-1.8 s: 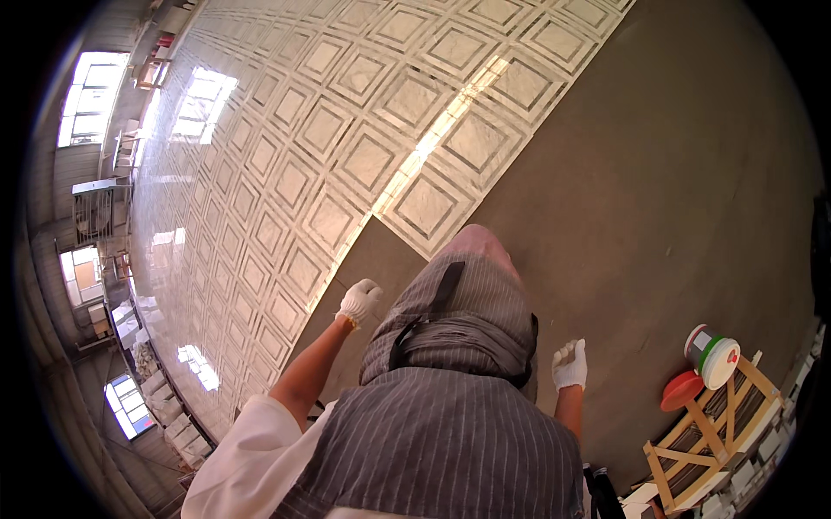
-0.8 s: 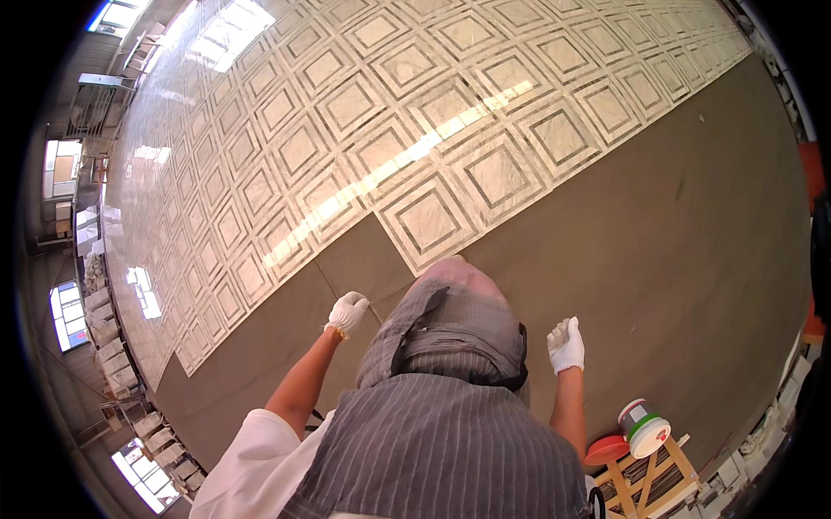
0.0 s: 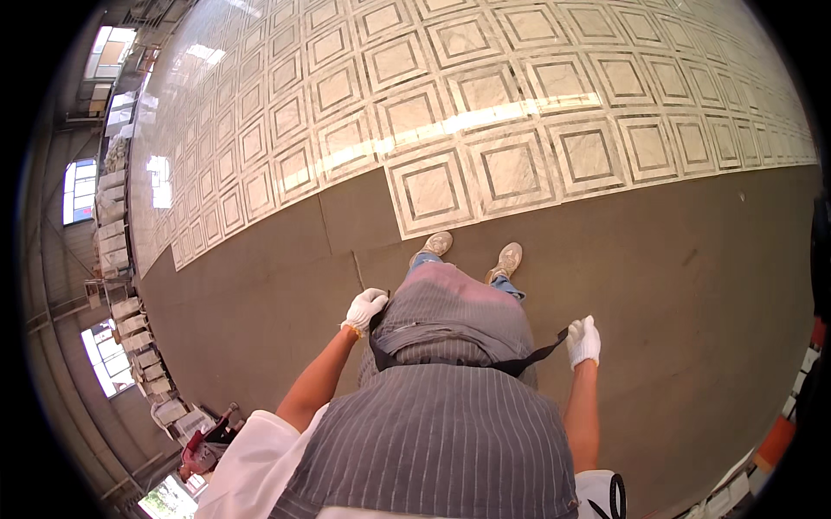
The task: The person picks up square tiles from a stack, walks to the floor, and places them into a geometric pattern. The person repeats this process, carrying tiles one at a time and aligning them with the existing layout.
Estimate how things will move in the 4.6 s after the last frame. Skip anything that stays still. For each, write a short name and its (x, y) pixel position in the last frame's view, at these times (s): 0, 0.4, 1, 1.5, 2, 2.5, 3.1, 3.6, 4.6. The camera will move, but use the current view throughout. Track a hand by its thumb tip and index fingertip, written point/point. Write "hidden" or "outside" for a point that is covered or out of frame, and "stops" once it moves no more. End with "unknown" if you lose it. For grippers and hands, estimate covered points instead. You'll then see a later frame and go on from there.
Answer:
left hand: (383, 297)/(382, 296) (424, 326)/(413, 316) (414, 325)/(409, 322) (385, 338)/(387, 337) (425, 209)/(427, 208) (404, 178)/(391, 177) (396, 173)/(393, 177) (399, 171)/(397, 176) (402, 193)/(395, 194)
right hand: (590, 316)/(580, 317) (552, 285)/(554, 282) (470, 322)/(486, 317) (440, 327)/(456, 329) (465, 198)/(470, 198) (478, 158)/(485, 148) (482, 144)/(486, 136) (480, 145)/(484, 137) (485, 150)/(490, 141)

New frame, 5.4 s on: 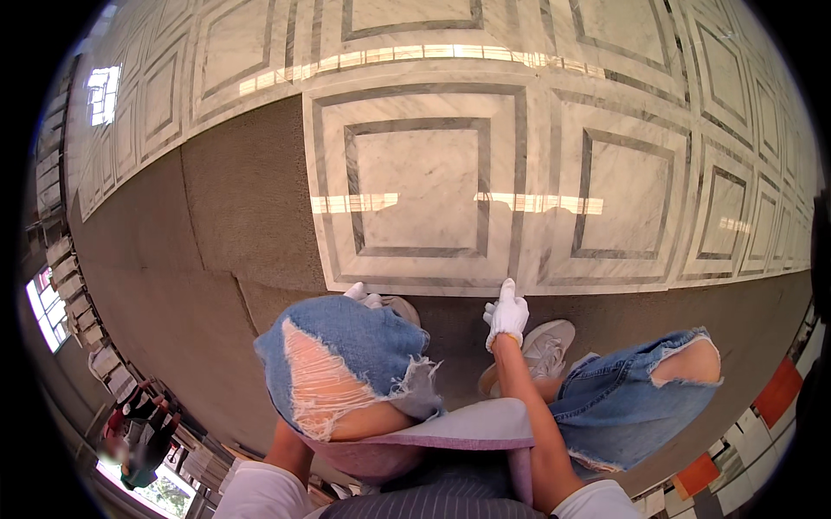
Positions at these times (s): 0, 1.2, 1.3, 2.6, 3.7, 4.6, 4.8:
left hand: (357, 299)/(365, 304) (368, 267)/(368, 272) (369, 263)/(369, 268) (424, 187)/(414, 196) outside outside outside
right hand: (511, 278)/(502, 297) (508, 261)/(508, 281) (510, 250)/(512, 270) (520, 183)/(533, 200) (620, 502)/(612, 499) unknown

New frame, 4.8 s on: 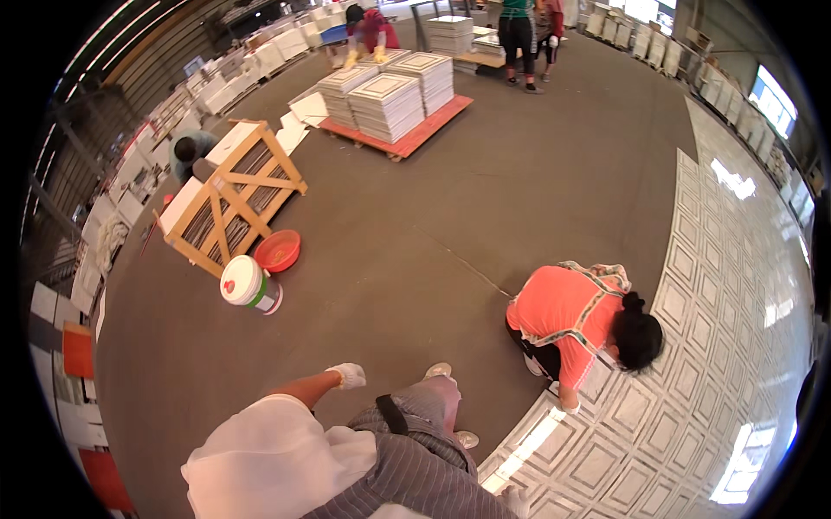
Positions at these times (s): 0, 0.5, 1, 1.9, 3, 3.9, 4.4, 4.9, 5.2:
square marble tile with grey frame pattern: (348, 78) (348, 78) (348, 78) (348, 78) (348, 78) (348, 78) (348, 78) (348, 78) (374, 50)
left hand: (375, 374)/(374, 372) (341, 321)/(343, 322) (357, 318)/(358, 323) (366, 216)/(364, 227) (354, 104)/(354, 108) (334, 74)/(333, 78) (335, 75)/(334, 79) (341, 61)/(340, 63) (348, 58)/(347, 57)
right hand: (515, 484)/(506, 487) (462, 323)/(457, 327) (457, 263)/(459, 270) (431, 137)/(433, 144) (433, 80)/(434, 84) (392, 69)/(391, 72) (392, 60)/(390, 63) (372, 56)/(374, 61) (367, 53)/(370, 59)

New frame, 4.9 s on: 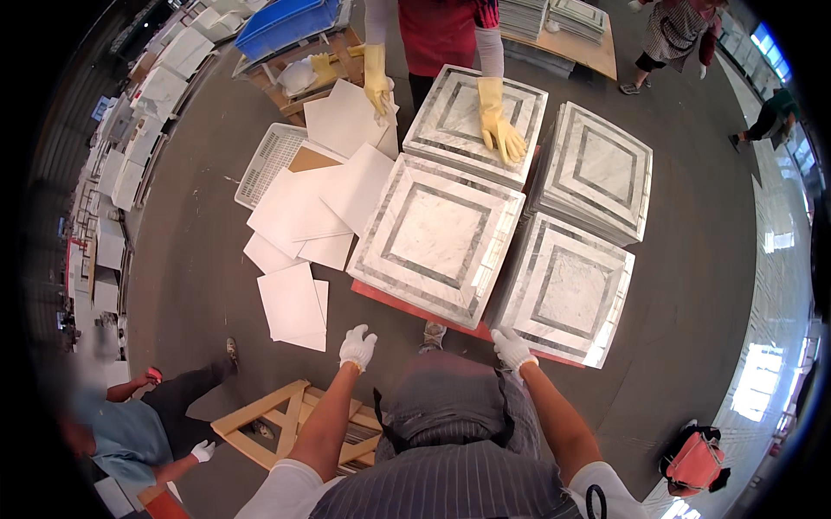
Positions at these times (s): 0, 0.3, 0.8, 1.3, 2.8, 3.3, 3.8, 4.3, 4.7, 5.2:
square marble tile with grey frame pattern: (435, 237) (436, 232) (437, 232) (430, 230) (429, 235) (444, 202) (469, 194) (476, 201) (478, 200) (471, 206)
white separator sheet: hidden hidden hidden hidden hidden (399, 190) (333, 275) (259, 270) (255, 237) (325, 110)
left hand: (372, 338)/(363, 328) (359, 278)/(345, 260) (358, 254)/(348, 245) (357, 264)/(349, 264) (313, 177)/(330, 180) (316, 154)/(333, 164) (293, 271)/(303, 261) (219, 297)/(222, 287) (236, 288)/(234, 281) (306, 210)/(311, 208)
right hand: (496, 331)/(498, 329) (458, 304)/(468, 305) (466, 298)/(482, 301) (480, 278)/(488, 289) (535, 222)/(528, 230) (542, 201)/(548, 207) (562, 173)/(549, 193) (564, 182)/(561, 194) (566, 190)/(554, 204) (567, 203)/(553, 211)

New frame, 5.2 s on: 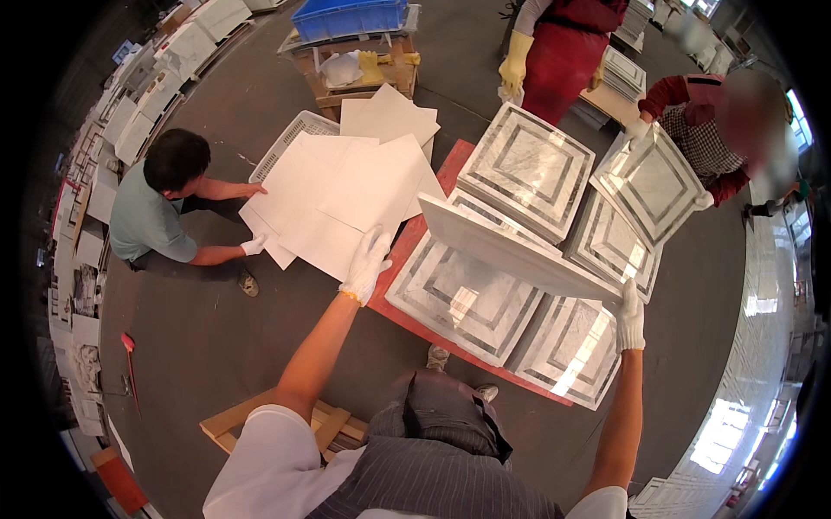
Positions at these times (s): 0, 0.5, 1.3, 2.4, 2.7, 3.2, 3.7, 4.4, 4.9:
square marble tile with grey frame pattern: (519, 249) (510, 277) (471, 304) (625, 449) (646, 473) (676, 501) outside outside outside
left hand: (386, 235)/(379, 229) (416, 220)/(438, 226) (405, 276)/(407, 279) (597, 419)/(598, 404) (650, 431)/(648, 416) (697, 468)/(695, 457) (690, 512)/(689, 507) outside outside
right hand: (634, 282)/(615, 282) (630, 309)/(602, 299) (532, 334)/(532, 332) (619, 494)/(612, 494) (622, 518)/(612, 516) outside outside outside outside

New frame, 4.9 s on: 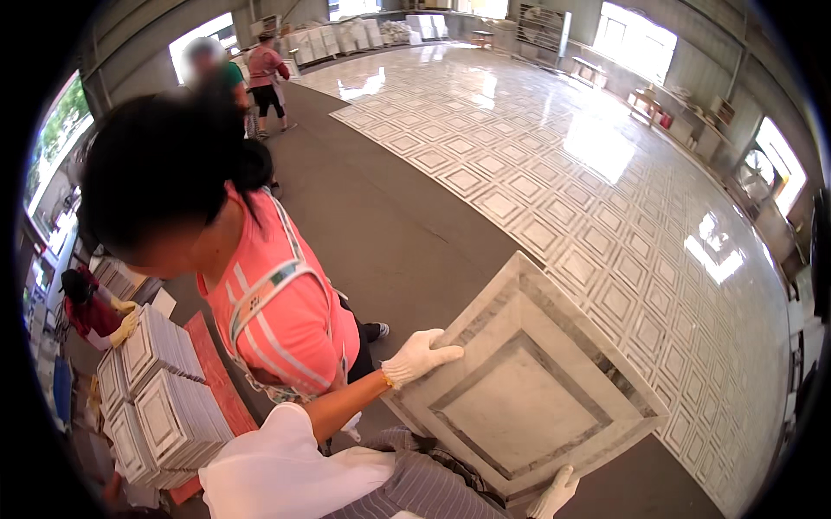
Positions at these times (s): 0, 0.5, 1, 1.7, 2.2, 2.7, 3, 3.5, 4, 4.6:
square marble tile with grey frame pattern: (517, 396) (533, 262) (490, 201) (486, 226) (486, 255) (496, 263) (498, 262) (505, 263) stops
left hand: (457, 353)/(451, 348) (464, 248)/(460, 252) (436, 203)/(432, 209) (454, 208)/(451, 211) (464, 234)/(462, 237) (480, 245)/(477, 248) (485, 247)/(482, 249) (492, 250)/(490, 251) stops
right hand: (566, 465)/(567, 459) (594, 292)/(592, 291) (540, 212)/(540, 223) (517, 242)/(515, 251) (511, 271)/(510, 281) (514, 277)/(512, 284) (515, 275)/(513, 281) (520, 275)/(518, 279) (520, 275)/(518, 281) (530, 277)/(533, 278)

